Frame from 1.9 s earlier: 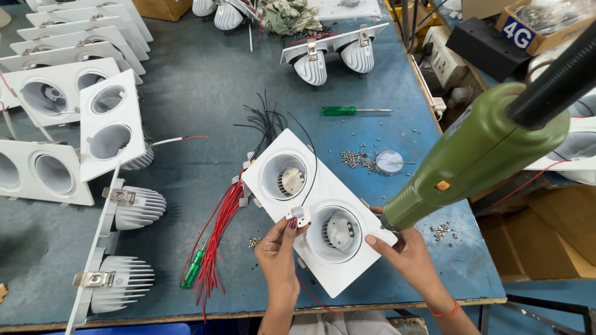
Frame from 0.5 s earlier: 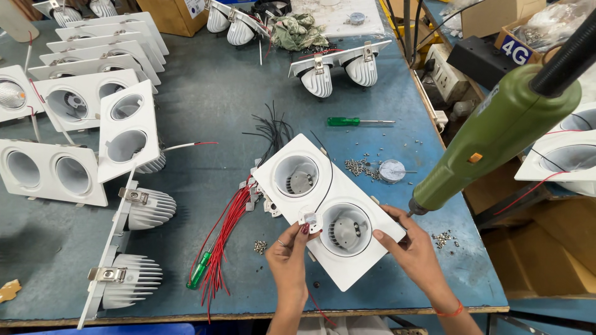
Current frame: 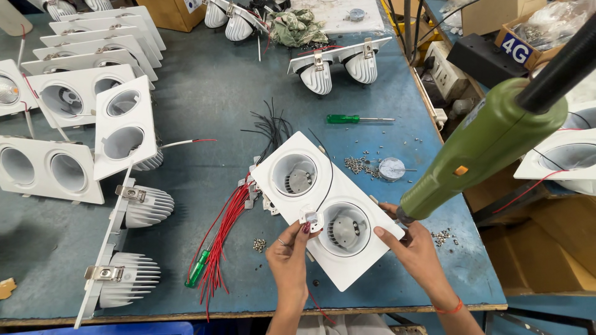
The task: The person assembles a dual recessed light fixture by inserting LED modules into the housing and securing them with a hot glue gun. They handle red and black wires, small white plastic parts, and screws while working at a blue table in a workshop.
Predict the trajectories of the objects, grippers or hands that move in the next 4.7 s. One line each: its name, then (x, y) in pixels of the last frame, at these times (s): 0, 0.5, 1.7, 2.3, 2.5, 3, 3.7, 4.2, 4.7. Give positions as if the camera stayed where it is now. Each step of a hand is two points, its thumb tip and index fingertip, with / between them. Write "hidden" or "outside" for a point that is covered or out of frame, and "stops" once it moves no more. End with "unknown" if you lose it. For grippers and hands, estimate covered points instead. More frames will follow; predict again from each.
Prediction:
LED module with red and black wires: (312, 221) (328, 222) (328, 221) (336, 221) (337, 224) (337, 242) (339, 230) (347, 226) (349, 229)
left hand: (307, 229)/(307, 218) (316, 229)/(319, 219) (317, 229)/(322, 219) (321, 227)/(328, 217) (321, 231)/(330, 221) (318, 255)/(327, 244) (321, 240)/(326, 233) (332, 229)/(330, 230) (330, 236)/(323, 235)
right hand: (377, 231)/(381, 207) (382, 228)/(396, 205) (337, 221)/(333, 213) (348, 224)/(342, 218) (350, 225)/(342, 219) (352, 247)/(345, 241) (365, 233)/(348, 228) (369, 233)/(355, 231) (371, 249)/(363, 242)

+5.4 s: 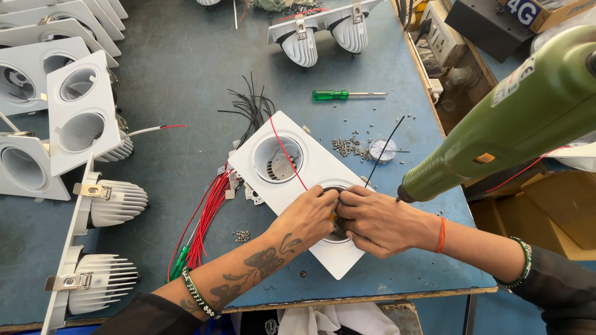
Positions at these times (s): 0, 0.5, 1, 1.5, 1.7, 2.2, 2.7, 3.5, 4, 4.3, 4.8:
left hand: (314, 230)/(307, 228) (315, 222)/(316, 219) (337, 268)/(327, 232) (336, 270)/(325, 231) (336, 270)/(324, 231) (335, 269)/(320, 229) (327, 262)/(324, 236) (327, 266)/(315, 237) stops
right hand: (353, 238)/(350, 230) (353, 239)/(353, 231) (353, 238)/(346, 229) (351, 237)/(343, 227) (349, 237)/(341, 227) (347, 236)/(345, 227) (345, 234)/(341, 226) (344, 232)/(341, 226) (345, 232)/(342, 227) (344, 235)/(335, 227) (398, 264)/(378, 251)

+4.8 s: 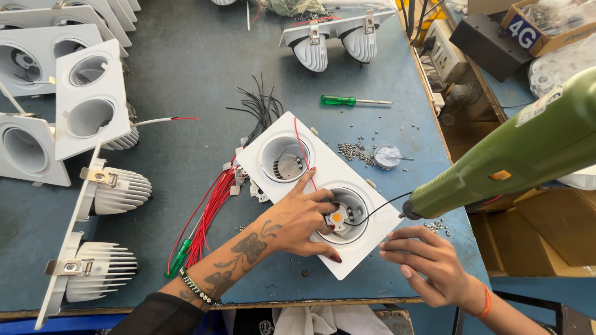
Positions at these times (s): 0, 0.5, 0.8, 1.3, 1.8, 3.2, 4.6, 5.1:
olive green electric screwdriver: (510, 149) (510, 149) (510, 149) (510, 149) (510, 149) (510, 149) (530, 233) (402, 177)
right hand: (405, 266)/(386, 253) (432, 229)/(427, 220) (450, 222)/(444, 215) (429, 220)/(430, 218) (426, 232)/(423, 222) (348, 228)/(346, 231) outside/(488, 211) (414, 208)/(376, 178)

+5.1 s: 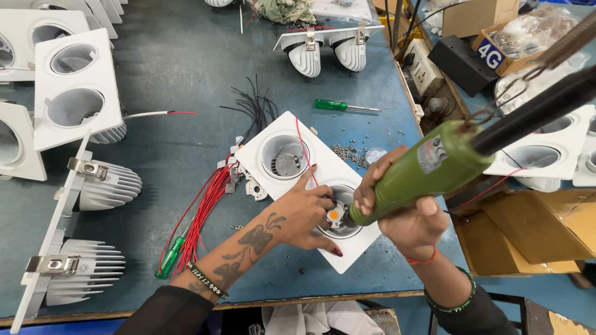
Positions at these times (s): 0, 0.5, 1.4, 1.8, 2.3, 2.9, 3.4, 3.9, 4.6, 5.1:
white dual recessed light housing: (313, 189) (313, 189) (313, 189) (313, 189) (313, 189) (313, 189) (313, 189) (315, 191) (316, 197) (304, 196)
olive green electric screwdriver: (419, 173) (397, 185) (388, 185) (420, 173) (532, 131) stops
left hand: (335, 259)/(324, 231) (336, 261)/(323, 232) (335, 259)/(318, 231) (336, 257)/(322, 229) (338, 258)/(323, 231) (336, 257)/(323, 232) (331, 242)/(331, 219) (306, 222)/(306, 224) (312, 225)/(312, 234) (324, 236)/(299, 229)
right hand: (428, 203)/(384, 176) (402, 210)/(369, 185) (396, 213)/(359, 189) (422, 196)/(381, 180) (439, 241)/(464, 232) (437, 243)/(439, 237) (339, 244)/(341, 219) (343, 242)/(343, 217) (403, 252)/(399, 242) (442, 207)/(442, 200)

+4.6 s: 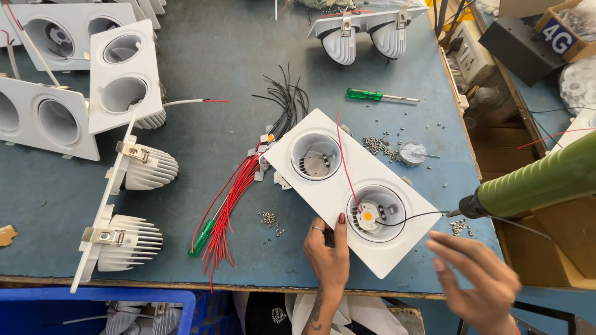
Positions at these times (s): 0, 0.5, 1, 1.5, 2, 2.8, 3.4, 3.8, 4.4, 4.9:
white dual recessed light housing: (347, 190) (333, 188) (342, 189) (341, 187) (343, 186) (346, 190) stops
left hand: (342, 217)/(341, 226) (352, 229)/(327, 220) (357, 230)/(334, 227) (362, 226)/(330, 219) (361, 228)/(332, 214) (364, 231)/(335, 217) stops
right hand: (437, 252)/(433, 241) (483, 209)/(484, 201) (451, 190)/(441, 184) (445, 212)/(438, 204) (454, 237)/(449, 226) (375, 215)/(369, 209) (379, 216)/(370, 208) (372, 213)/(369, 210) (375, 210)/(373, 205) (375, 215)/(370, 212)

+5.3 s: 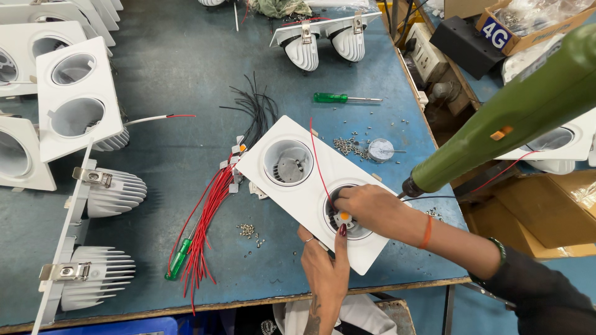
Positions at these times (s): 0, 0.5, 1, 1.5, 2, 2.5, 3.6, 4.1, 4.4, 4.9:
olive green electric screwdriver: (510, 114) (510, 114) (510, 114) (510, 114) (510, 114) (510, 114) (510, 114) (517, 123) (455, 138) (391, 154)
right hand: (349, 213)/(341, 207) (370, 222)/(360, 208) (347, 211)/(347, 208) (348, 209)/(342, 206) (347, 208)/(343, 204) (348, 209)/(349, 205) (365, 219)/(357, 203) (523, 161)/(479, 116) (456, 177)/(407, 144) (395, 177)/(365, 152)

